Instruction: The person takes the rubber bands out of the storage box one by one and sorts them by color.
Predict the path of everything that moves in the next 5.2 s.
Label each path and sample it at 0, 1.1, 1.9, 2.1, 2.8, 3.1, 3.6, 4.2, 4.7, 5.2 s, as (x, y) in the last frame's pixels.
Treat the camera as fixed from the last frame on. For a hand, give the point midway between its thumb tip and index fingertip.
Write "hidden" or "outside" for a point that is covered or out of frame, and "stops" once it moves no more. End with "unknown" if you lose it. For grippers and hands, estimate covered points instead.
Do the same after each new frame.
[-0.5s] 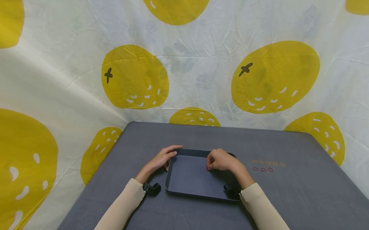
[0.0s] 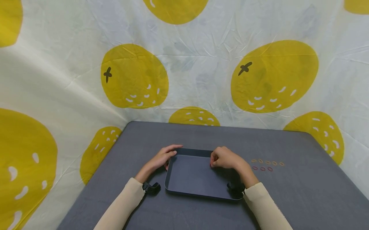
red rubber band: hidden hidden hidden hidden hidden hidden hidden hidden (218, 160) (238, 159)

